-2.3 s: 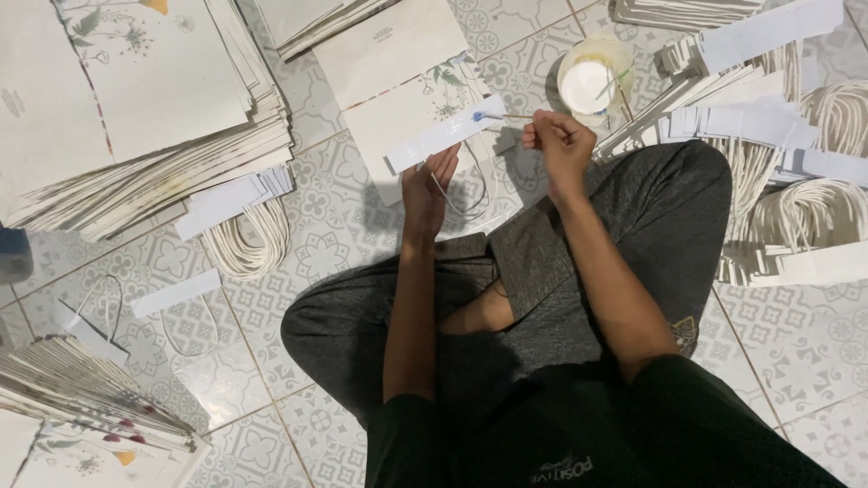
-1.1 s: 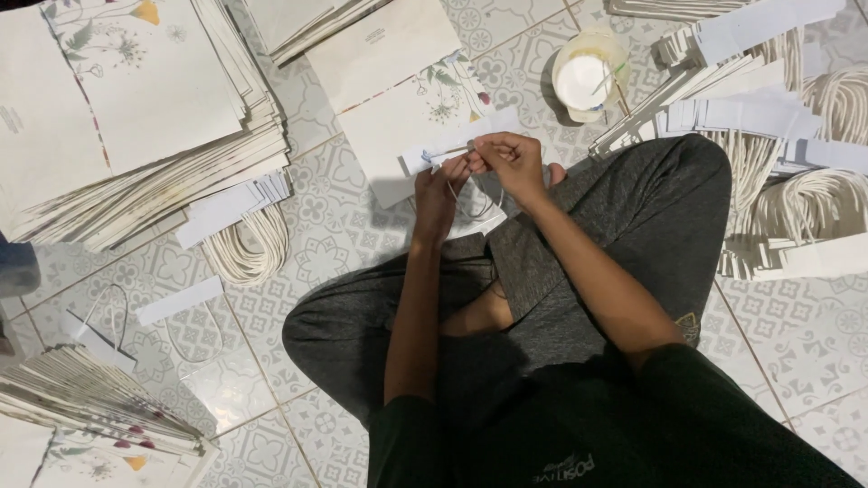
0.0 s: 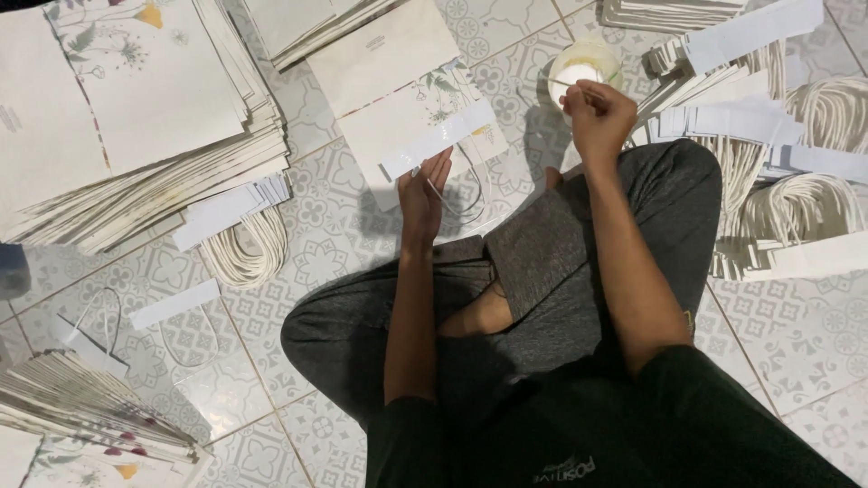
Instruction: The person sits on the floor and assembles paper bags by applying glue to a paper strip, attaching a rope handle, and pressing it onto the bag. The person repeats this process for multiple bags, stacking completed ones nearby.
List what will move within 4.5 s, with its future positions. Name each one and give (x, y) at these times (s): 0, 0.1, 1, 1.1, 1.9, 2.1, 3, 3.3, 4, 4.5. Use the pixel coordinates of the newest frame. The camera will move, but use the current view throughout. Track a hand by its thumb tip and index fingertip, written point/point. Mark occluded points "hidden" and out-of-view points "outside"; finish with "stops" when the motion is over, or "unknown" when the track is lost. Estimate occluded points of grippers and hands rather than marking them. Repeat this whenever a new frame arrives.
thin glue brush with blue tip: (570, 85) (580, 80) (552, 114) stops
white paper strip with rope handle: (442, 148) (442, 149) (432, 140) (442, 127) (480, 129) (497, 117) (566, 87) (523, 105) (519, 98) (517, 123)
white floral paper bag: (403, 87) (403, 87) (403, 87) (403, 87) (402, 92) (393, 109) (422, 144) (408, 136) (400, 102) (395, 93)
left hand: (427, 166)/(439, 157) (426, 165)/(440, 159) (409, 156)/(425, 156) (408, 156)/(435, 152) (395, 184)/(386, 195) (380, 184)/(376, 194) (486, 203)/(455, 173) (424, 244)/(403, 197) (422, 198)/(413, 180) (404, 176)/(405, 178)
right hand: (573, 91)/(573, 85) (581, 84)/(585, 76) (478, 152)/(465, 164) (489, 145)/(473, 154) (458, 197)/(455, 189) (470, 184)/(462, 173) (512, 147)/(508, 141) (486, 168)/(478, 157) (482, 163)/(475, 153) (517, 198)/(511, 189)

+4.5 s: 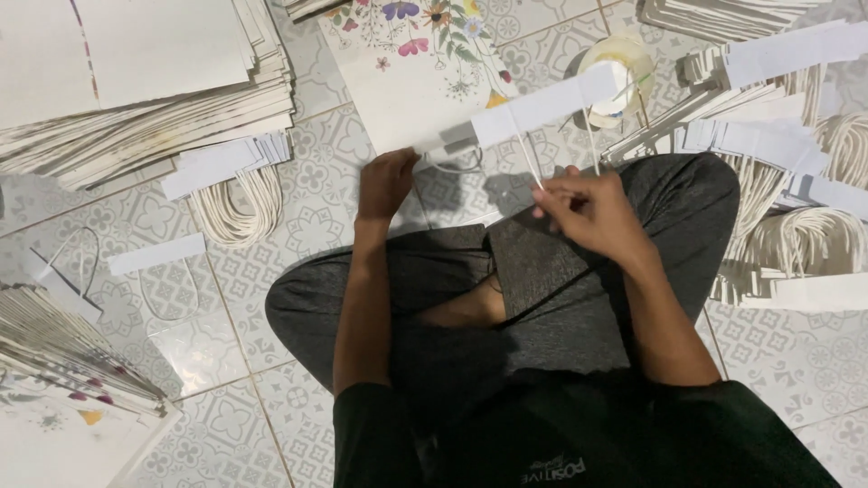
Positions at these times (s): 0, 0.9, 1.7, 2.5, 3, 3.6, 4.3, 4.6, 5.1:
white paper strip with rope handle: (549, 117) (461, 166) (456, 147) (459, 160) (457, 160) (459, 162) (464, 172) (464, 176) (461, 185)
left hand: (416, 156)/(416, 158) (407, 139)/(408, 143) (423, 148)/(417, 147) (424, 152)/(419, 152) (418, 147)/(417, 147) (421, 149)/(417, 152) (433, 161)/(422, 165) (436, 174)/(429, 171) (417, 179)/(422, 155)
right hand: (537, 196)/(532, 185) (479, 221)/(475, 223) (456, 198)/(460, 179) (501, 167)/(504, 167) (501, 177)/(504, 177) (500, 181)/(503, 178) (507, 166)/(503, 169) (494, 177)/(499, 167) (462, 162)/(452, 144)

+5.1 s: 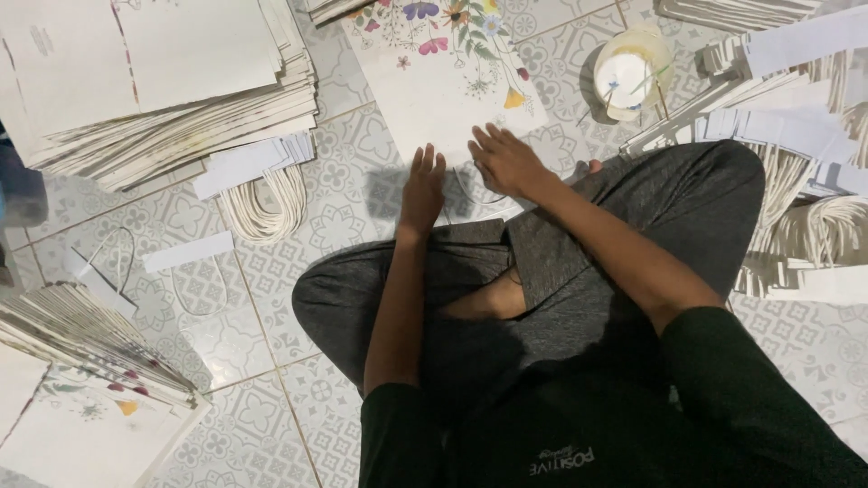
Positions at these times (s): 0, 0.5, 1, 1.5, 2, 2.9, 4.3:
white paper strip with rope handle: (475, 182) (475, 182) (475, 182) (475, 182) (491, 183) (516, 193) (572, 109)
white floral paper bag: (442, 62) (442, 62) (442, 62) (442, 62) (443, 79) (454, 97) (473, 168)
left hand: (435, 179)/(440, 155) (436, 186)/(443, 157) (436, 184)/(442, 155) (441, 183)/(441, 156) (445, 194)/(463, 171) (460, 195)/(463, 179) (454, 223)/(450, 214)
right hand: (480, 162)/(470, 144) (490, 158)/(489, 130) (470, 167)/(467, 142) (512, 150)/(514, 130) (521, 112)/(542, 94) (523, 110)/(540, 101) (567, 153)/(555, 151)

